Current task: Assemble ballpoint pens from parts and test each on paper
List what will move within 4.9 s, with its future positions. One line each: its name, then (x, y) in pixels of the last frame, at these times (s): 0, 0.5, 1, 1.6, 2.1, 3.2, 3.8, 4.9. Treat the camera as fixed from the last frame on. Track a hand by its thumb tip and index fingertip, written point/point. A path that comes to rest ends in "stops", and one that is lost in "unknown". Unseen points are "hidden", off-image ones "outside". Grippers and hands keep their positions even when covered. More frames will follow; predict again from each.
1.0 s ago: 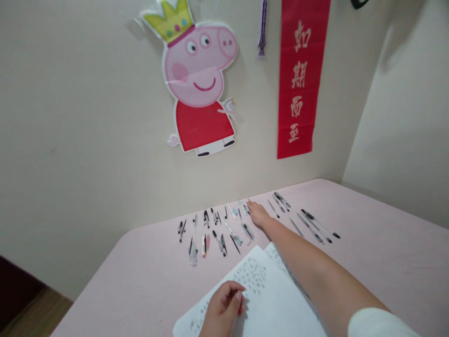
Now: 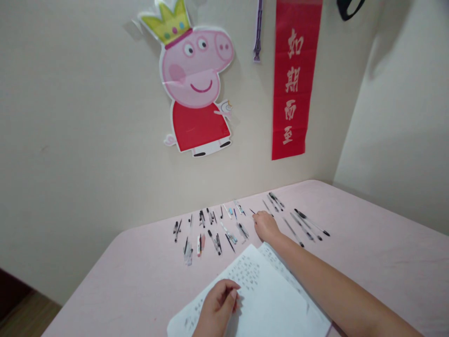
clear pen barrel: (257, 216) (253, 219) (228, 270) (219, 277) (218, 276) (213, 272) (212, 270) (193, 265)
black ink refill: (253, 213) (255, 214) (255, 214) (255, 214) (255, 214) (255, 214) (255, 214) (232, 250)
left hand: (241, 290)/(240, 292) (241, 290)/(240, 291) (227, 277)/(227, 267) (223, 275)/(226, 275) (224, 276)/(227, 276) (220, 271)/(221, 272) (218, 270)/(220, 269) (198, 267)/(201, 264)
right hand: (258, 222)/(254, 222) (257, 219)/(252, 215) (236, 274)/(225, 259) (272, 225)/(265, 221) (271, 226)/(263, 224) (270, 224)/(266, 222) (269, 223)/(270, 224) (254, 253)/(255, 255)

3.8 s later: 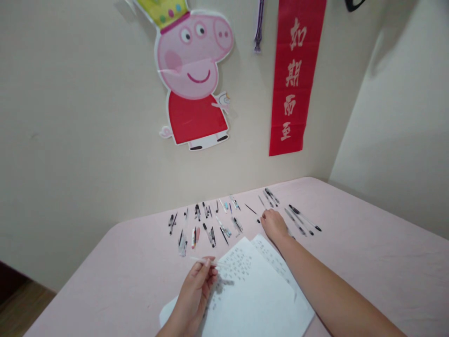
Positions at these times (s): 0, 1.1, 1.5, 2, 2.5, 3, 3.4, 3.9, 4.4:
clear pen barrel: (204, 261) (186, 256) (188, 255) (195, 257) (202, 261) stops
black ink refill: (251, 209) (225, 243) (224, 250) (219, 255) (209, 261) (204, 262) (203, 261) (203, 261) hidden
left hand: (210, 261)/(213, 260) (191, 257)/(194, 255) (190, 257)/(193, 255) (196, 257)/(199, 255) (200, 260)/(203, 259) (204, 261)/(207, 261) stops
right hand: (263, 217)/(264, 219) (246, 246)/(247, 248) (250, 250)/(249, 253) (245, 255)/(246, 257) (226, 268)/(233, 268) (225, 272)/(229, 271) (224, 272)/(228, 273) (225, 274)/(228, 272) (258, 222)/(253, 221)

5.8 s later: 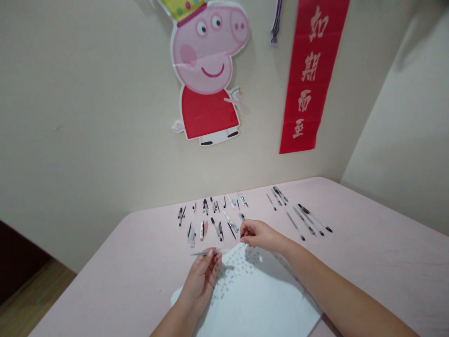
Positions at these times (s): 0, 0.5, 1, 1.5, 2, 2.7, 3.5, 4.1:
small black pen end plug: (243, 235) (233, 247) (230, 250) stops
right hand: (242, 241)/(243, 236) (231, 249)/(233, 245) (228, 251)/(231, 247) (229, 250)/(231, 249) (228, 246)/(233, 256) (232, 248)/(233, 253) (231, 243)/(236, 254) (231, 247)/(234, 252)

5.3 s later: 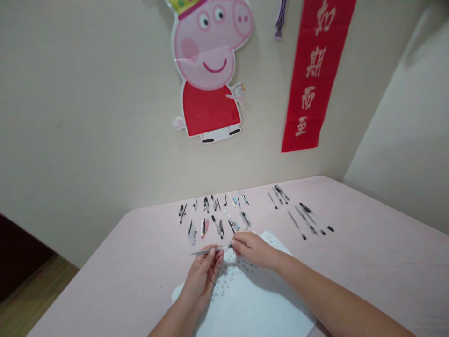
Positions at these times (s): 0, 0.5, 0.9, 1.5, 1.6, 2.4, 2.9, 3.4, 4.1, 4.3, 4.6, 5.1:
clear pen barrel: (211, 250) (212, 250) (212, 249) (219, 258) (224, 264) (244, 253) (270, 252) (269, 255) stops
small black pen end plug: (231, 246) (230, 247) (230, 247) (232, 271) (233, 285) (256, 259) (284, 242) (277, 244) (277, 248) stops
left hand: (214, 252)/(215, 248) (215, 251)/(215, 248) (216, 251)/(216, 248) (221, 251)/(223, 260) (224, 255)/(228, 268) (232, 264)/(243, 284) (249, 296)/(253, 305) (250, 311)/(260, 312) stops
right hand: (232, 244)/(236, 252) (231, 247)/(235, 254) (226, 244)/(236, 254) (232, 247)/(223, 244) (234, 252)/(218, 242) (233, 253)/(226, 249) (254, 259)/(254, 263) (261, 270)/(259, 271) stops

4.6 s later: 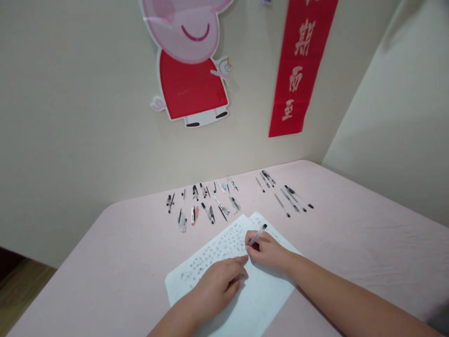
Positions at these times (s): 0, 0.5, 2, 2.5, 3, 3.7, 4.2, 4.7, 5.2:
clear pen barrel: (257, 235) (256, 235) (257, 209) (253, 215) (254, 212) (227, 255) (228, 258) (238, 226) (233, 230)
small black pen end plug: (265, 227) (263, 226) (257, 217) (253, 223) (254, 222) (234, 278) (238, 281) (255, 216) (249, 214)
left hand: (241, 283)/(251, 283) (241, 283)/(251, 283) (233, 263)/(240, 262) (227, 258)/(236, 256) (228, 255)/(233, 253) (217, 241)/(215, 230) (214, 240)/(211, 238) (223, 243)/(216, 245) (227, 245)/(221, 246)
right hand: (250, 248)/(249, 251) (252, 249)/(250, 251) (253, 205)/(248, 197) (250, 209)/(246, 198) (252, 204)/(245, 196) (220, 253)/(206, 234) (215, 258)/(201, 241) (227, 221)/(217, 228) (224, 223)/(217, 234)

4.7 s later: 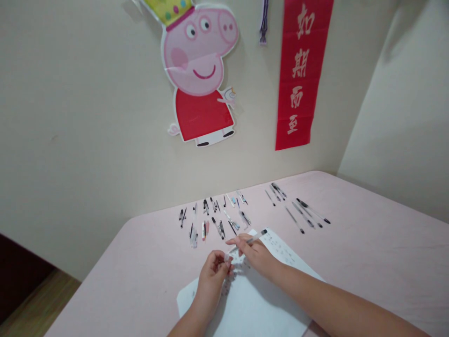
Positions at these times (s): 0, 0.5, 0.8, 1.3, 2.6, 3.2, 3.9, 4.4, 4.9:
clear pen barrel: (248, 242) (243, 246) (243, 245) (243, 244) (233, 249) (265, 214) (279, 211) stops
small clear pen cap: (228, 259) (229, 261) (229, 263) (230, 261) (225, 258) (259, 208) (276, 207) (278, 208) hidden
left hand: (232, 260)/(226, 261) (236, 262)/(231, 263) (236, 262)/(233, 265) (235, 263)/(234, 269) (227, 255)/(228, 262) (226, 253)/(227, 251) (227, 254)/(229, 253) (229, 255)/(229, 253) (231, 256)/(230, 256)
right hand: (236, 237)/(227, 243) (233, 239)/(227, 249) (234, 239)/(226, 252) (232, 242)/(224, 254) (236, 245)/(234, 247) (267, 217)/(269, 219) (282, 214)/(283, 215) stops

